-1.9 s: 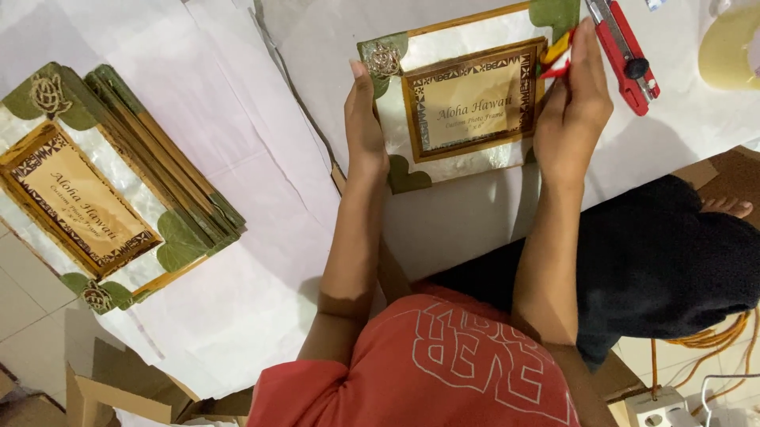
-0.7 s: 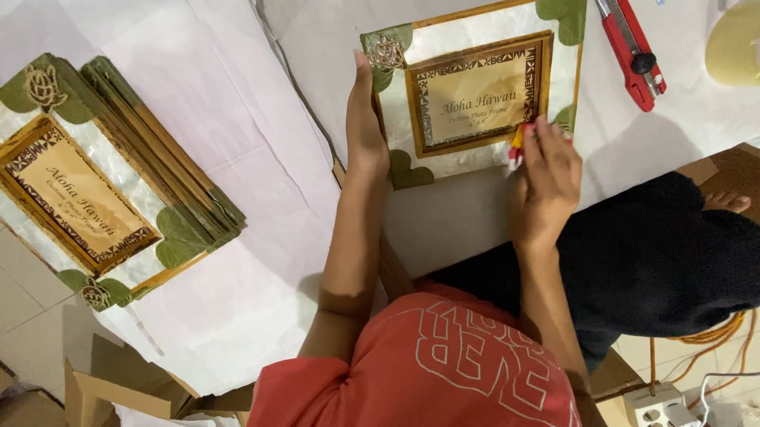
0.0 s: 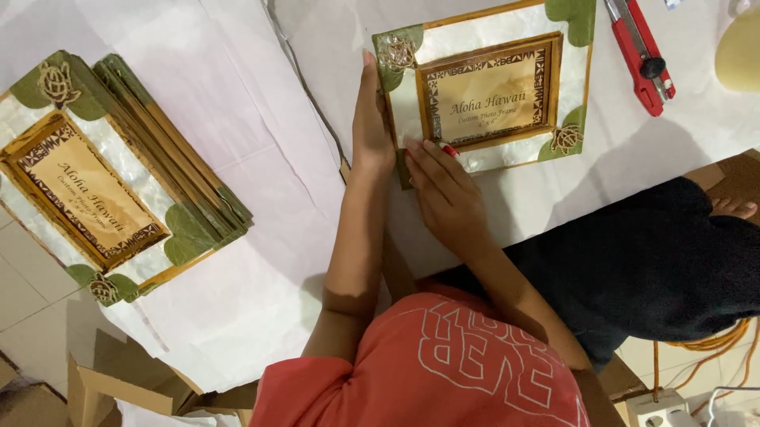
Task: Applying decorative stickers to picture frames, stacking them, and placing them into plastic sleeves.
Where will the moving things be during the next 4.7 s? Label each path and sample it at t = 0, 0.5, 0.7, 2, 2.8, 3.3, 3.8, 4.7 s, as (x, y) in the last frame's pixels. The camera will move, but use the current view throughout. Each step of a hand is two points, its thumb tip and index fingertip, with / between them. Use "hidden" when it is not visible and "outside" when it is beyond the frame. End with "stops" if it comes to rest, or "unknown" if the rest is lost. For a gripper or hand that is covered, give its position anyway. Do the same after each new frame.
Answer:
small multicolored cloth: (443, 152) (451, 164) (446, 159) (407, 130) (411, 122) (418, 150) (493, 128) (517, 99)
left hand: (362, 54)/(378, 50) (370, 58)/(379, 58) (370, 60)/(384, 58) (352, 53)/(405, 51) (371, 57)/(397, 51) (368, 56)/(396, 46) (369, 57)/(371, 56) (366, 55)/(372, 57)
right hand: (418, 177)/(406, 156) (425, 181)/(415, 170) (404, 155)/(402, 145) (407, 135)/(390, 128) (422, 118)/(411, 113) (437, 151)/(415, 148) (509, 135)/(493, 127) (525, 102)/(521, 93)

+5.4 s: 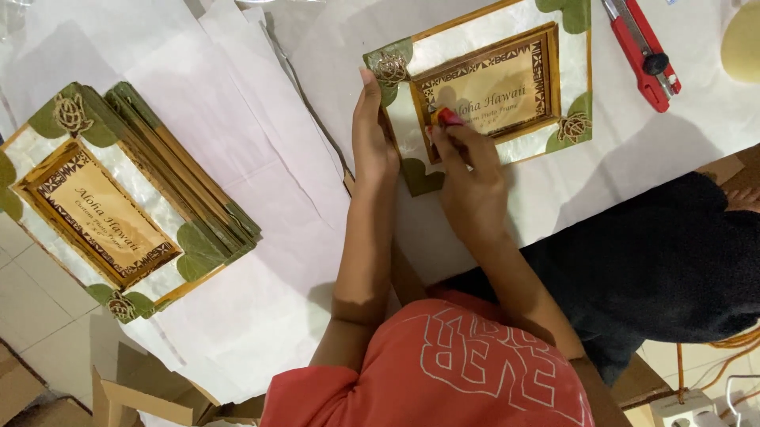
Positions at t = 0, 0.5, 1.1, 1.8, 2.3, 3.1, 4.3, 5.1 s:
Aloha Hawaii picture frame with tan backing: (482, 91) (484, 90) (483, 90) (484, 90) (484, 91) (480, 95) (493, 154) (481, 130)
small multicolored cloth: (445, 120) (513, 100) (460, 101) (465, 88) (518, 59) (453, 129) (629, 197) (526, 113)
left hand: (362, 71)/(374, 70) (366, 70)/(378, 70) (364, 70)/(391, 64) (366, 71)/(386, 66) (367, 75)/(374, 76) (363, 80)/(382, 67) (507, 226)/(519, 217) (443, 78)/(428, 48)
right hand: (451, 146)/(436, 129) (539, 120)/(524, 94) (435, 148)/(434, 114) (424, 141)/(444, 90) (483, 97)/(504, 49) (441, 173)/(439, 135) (640, 202)/(651, 180) (537, 114)/(530, 105)

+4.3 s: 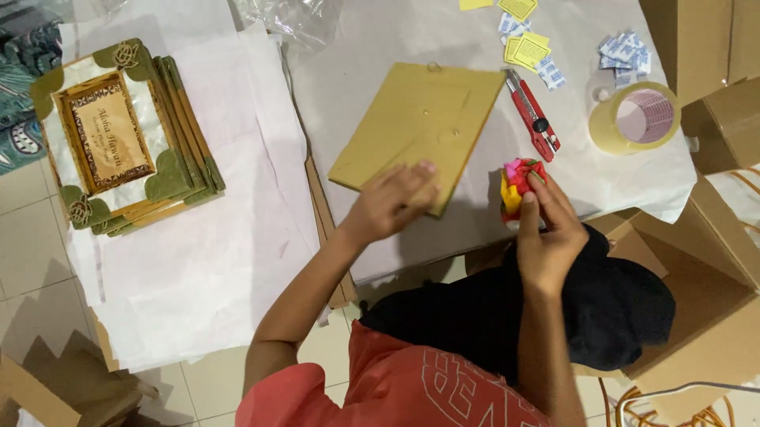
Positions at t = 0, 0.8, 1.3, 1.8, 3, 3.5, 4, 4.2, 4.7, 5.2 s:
Aloha Hawaii picture frame with tan backing: (419, 134) (425, 140) (424, 140) (420, 141) (434, 144) stops
small multicolored cloth: (521, 189) (457, 128) (467, 98) (466, 99) (438, 111) (432, 80) (404, 107) (397, 116) (407, 126) (426, 81)
left hand: (428, 201)/(436, 191) (398, 91)/(391, 70) (394, 88)/(386, 72) (394, 88)/(387, 74) (396, 90)/(389, 63) (395, 91)/(393, 68) (384, 79)/(389, 72) (394, 79)/(393, 75) (413, 131)/(414, 118) (428, 111)/(437, 86)
right hand: (530, 194)/(535, 173) (466, 131)/(459, 122) (471, 118)/(465, 112) (474, 112)/(469, 106) (445, 129)/(434, 123) (422, 127)/(420, 92) (393, 159)/(393, 124) (394, 160)/(385, 131) (450, 159)/(462, 147) (451, 162)/(462, 147)

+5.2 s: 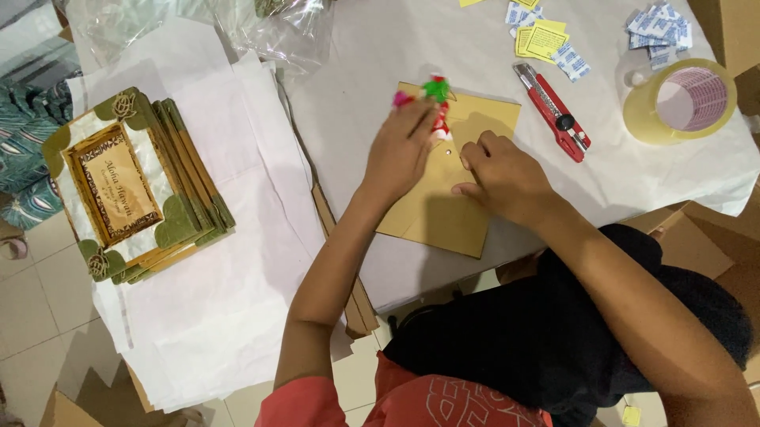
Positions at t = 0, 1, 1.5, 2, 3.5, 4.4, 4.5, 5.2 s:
small multicolored cloth: (427, 106) (418, 98) (432, 118) (408, 133) (435, 107) (405, 203) (420, 186) (433, 177)
left hand: (432, 136)/(439, 110) (434, 134)/(430, 98) (451, 164)/(450, 123) (424, 177)/(422, 140) (423, 107)/(429, 108) (405, 204)/(401, 208) (417, 184)/(417, 189) (427, 180)/(430, 183)

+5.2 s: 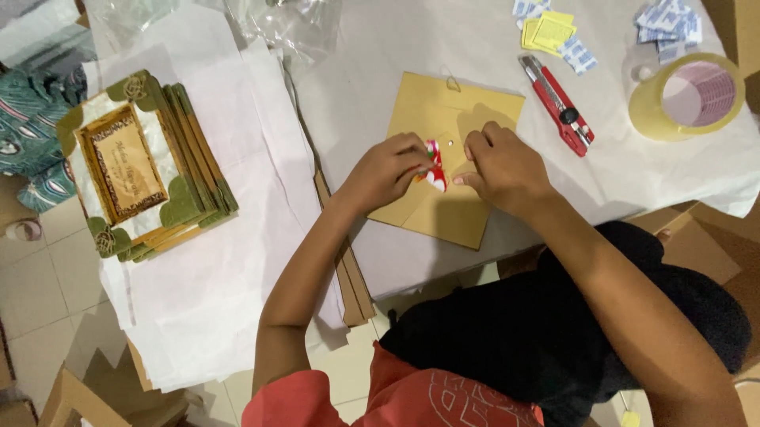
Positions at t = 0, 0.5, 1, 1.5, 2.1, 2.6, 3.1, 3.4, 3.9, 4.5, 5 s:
small multicolored cloth: (432, 165) (416, 177) (396, 172) (398, 171) (398, 170) (396, 158) (382, 171) (378, 199) (432, 146) (414, 190) (441, 153)
left hand: (426, 168)/(429, 171) (415, 180)/(421, 160) (377, 121)/(380, 95) (400, 130)/(389, 119) (390, 126)/(391, 119) stops
right hand: (461, 179)/(475, 160) (440, 167)/(443, 147) (400, 219)/(393, 181) (403, 220)/(396, 172) (399, 227)/(396, 175) (402, 198)/(391, 159) (387, 221)/(382, 173) (393, 248)/(380, 203) (434, 203)/(434, 150) (421, 248)/(416, 194) (441, 219)/(445, 161)

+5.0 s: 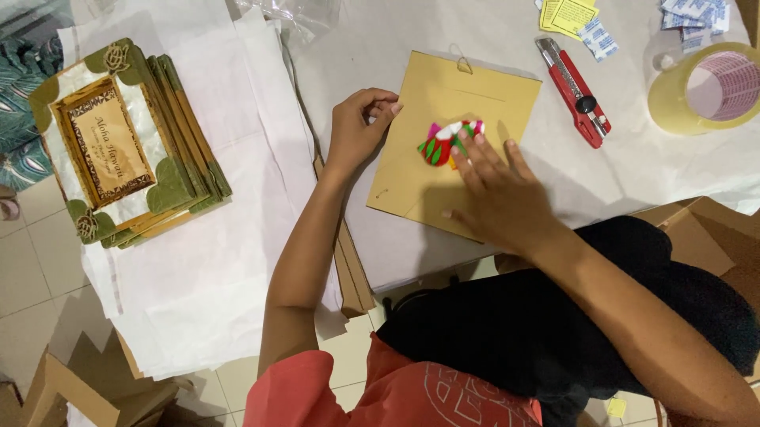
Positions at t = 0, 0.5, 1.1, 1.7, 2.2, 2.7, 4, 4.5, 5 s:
small multicolored cloth: (450, 142) (427, 204) (433, 202) (438, 208) (446, 129) (501, 88) (485, 96) (474, 135) (477, 103)
left hand: (397, 107)/(397, 100) (397, 107)/(398, 102) (398, 106)/(398, 100) (398, 107)/(396, 101) (396, 107)/(397, 101) (397, 106)/(396, 98) (393, 107)/(390, 90) stops
right hand: (447, 212)/(454, 151) (440, 272)/(432, 209) (433, 282)/(437, 210) (441, 289)/(446, 216) (438, 197)/(453, 129) (474, 153)/(508, 95) (471, 158)/(488, 108) (493, 147)/(492, 145) (504, 104)/(485, 87)

